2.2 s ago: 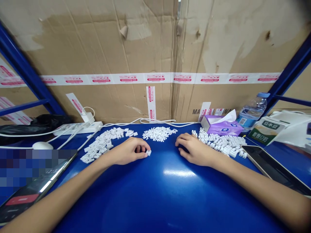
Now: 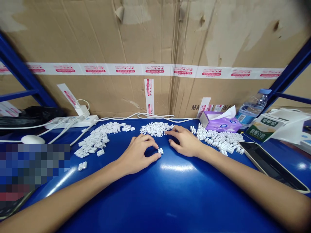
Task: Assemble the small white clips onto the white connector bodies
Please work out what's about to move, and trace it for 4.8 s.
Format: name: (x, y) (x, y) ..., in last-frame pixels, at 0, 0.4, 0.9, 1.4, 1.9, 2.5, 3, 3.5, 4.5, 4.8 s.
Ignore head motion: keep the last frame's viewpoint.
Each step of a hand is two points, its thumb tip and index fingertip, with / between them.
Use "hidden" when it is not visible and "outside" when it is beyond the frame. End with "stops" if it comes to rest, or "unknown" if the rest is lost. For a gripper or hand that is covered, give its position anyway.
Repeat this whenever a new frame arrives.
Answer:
small white clip: hidden (166, 136) (168, 139) (167, 141) (167, 143) (166, 145) (163, 152) stops
right hand: (170, 140)/(165, 134) (170, 140)/(166, 137) (173, 140)/(169, 142) (169, 141)/(164, 140) (169, 142)/(166, 141) (168, 145)/(164, 147) (165, 151)/(161, 153) (164, 149)/(160, 151) stops

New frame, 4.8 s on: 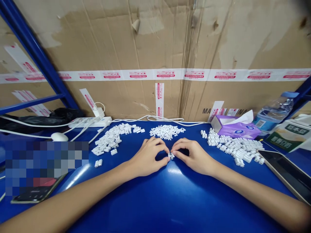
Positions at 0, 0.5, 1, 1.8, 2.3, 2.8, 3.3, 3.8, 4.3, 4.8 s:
left hand: (169, 158)/(170, 156) (169, 158)/(170, 157) (169, 157)/(170, 156) (168, 157)/(170, 155) (169, 158)/(170, 157) (168, 157)/(170, 152) (163, 149)/(165, 141) (156, 141)/(157, 133) (153, 140)/(155, 143) (155, 141)/(160, 141)
right hand: (173, 151)/(171, 156) (173, 152)/(171, 153) (173, 152)/(173, 155) (172, 156)/(170, 155) (172, 157)/(170, 156) (175, 154)/(171, 153) (176, 157)/(174, 140) stops

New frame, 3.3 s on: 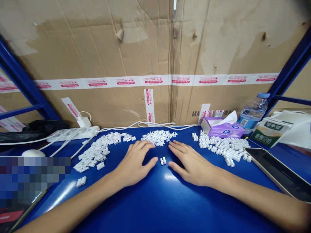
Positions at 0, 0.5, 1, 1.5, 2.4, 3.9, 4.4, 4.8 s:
small white clip: hidden hidden (145, 147) (147, 150) (159, 163) stops
left hand: (155, 157)/(156, 148) (148, 149)/(149, 140) (144, 148)/(147, 151) (146, 149)/(152, 149) (160, 161)/(162, 165) (161, 158)/(162, 164) (160, 159)/(160, 160) (161, 159)/(161, 161)
right hand: (168, 164)/(166, 146) (167, 165)/(168, 146) (168, 166)/(167, 146) (167, 165)/(169, 146) (169, 166)/(164, 149) (169, 166)/(158, 160) (169, 166)/(158, 161) (169, 166)/(160, 156)

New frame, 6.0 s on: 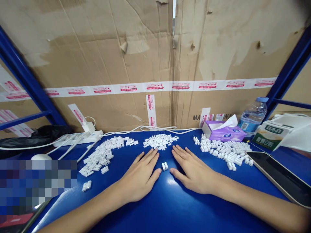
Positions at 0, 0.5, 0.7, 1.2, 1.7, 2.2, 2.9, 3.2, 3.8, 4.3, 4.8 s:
white connector body: (165, 166) (165, 166) (165, 166) (171, 161) (194, 139) hidden hidden hidden hidden hidden hidden
white connector body: hidden hidden hidden hidden hidden hidden hidden hidden hidden (103, 158) (134, 168)
pile of white connector bodies: (102, 155) (102, 155) (102, 155) (102, 155) (102, 155) (102, 155) (100, 158) (105, 154) (108, 158) (110, 160) (108, 160)
left hand: (161, 170)/(161, 154) (162, 170)/(161, 154) (162, 171)/(161, 154) (162, 171)/(161, 155) (161, 170)/(161, 154) (156, 162)/(156, 155) (128, 143)/(129, 144) (135, 149)/(139, 140) (120, 149)/(124, 142) (118, 157)/(119, 156) (134, 168)/(133, 170)
right hand: (170, 171)/(171, 150) (170, 171)/(171, 151) (170, 171)/(167, 152) (172, 169)/(169, 166) (199, 146)/(199, 149) (186, 152)/(187, 152) (183, 156)/(183, 157) stops

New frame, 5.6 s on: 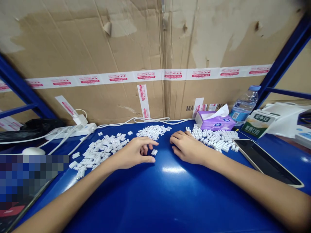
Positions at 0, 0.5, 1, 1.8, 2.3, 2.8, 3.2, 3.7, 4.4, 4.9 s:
small white clip: hidden hidden hidden (163, 137) (166, 144) (165, 151) (159, 153) stops
left hand: (157, 161)/(160, 148) (155, 154)/(157, 150) (157, 155)/(157, 154) (155, 156)/(157, 150) (155, 155)/(157, 152) (156, 155)/(158, 154) (157, 157)/(160, 156) stops
right hand: (174, 147)/(173, 147) (173, 147)/(171, 145) (170, 143)/(170, 141) (169, 143)/(164, 137) (167, 145)/(168, 147) (166, 151)/(162, 153) (162, 153)/(160, 157) (161, 153)/(157, 158) (164, 156)/(158, 162) (161, 157)/(157, 157)

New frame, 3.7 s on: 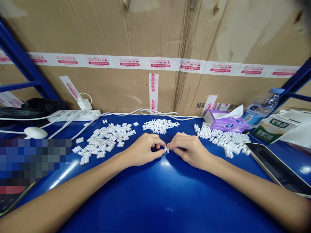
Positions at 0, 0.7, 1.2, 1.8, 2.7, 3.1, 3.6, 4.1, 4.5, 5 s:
small white clip: hidden hidden hidden hidden hidden hidden hidden (148, 129) (152, 139) (164, 147)
right hand: (171, 147)/(167, 152) (173, 151)/(166, 156) (170, 151)/(165, 151) (172, 150)/(167, 136) (170, 154)/(171, 134) stops

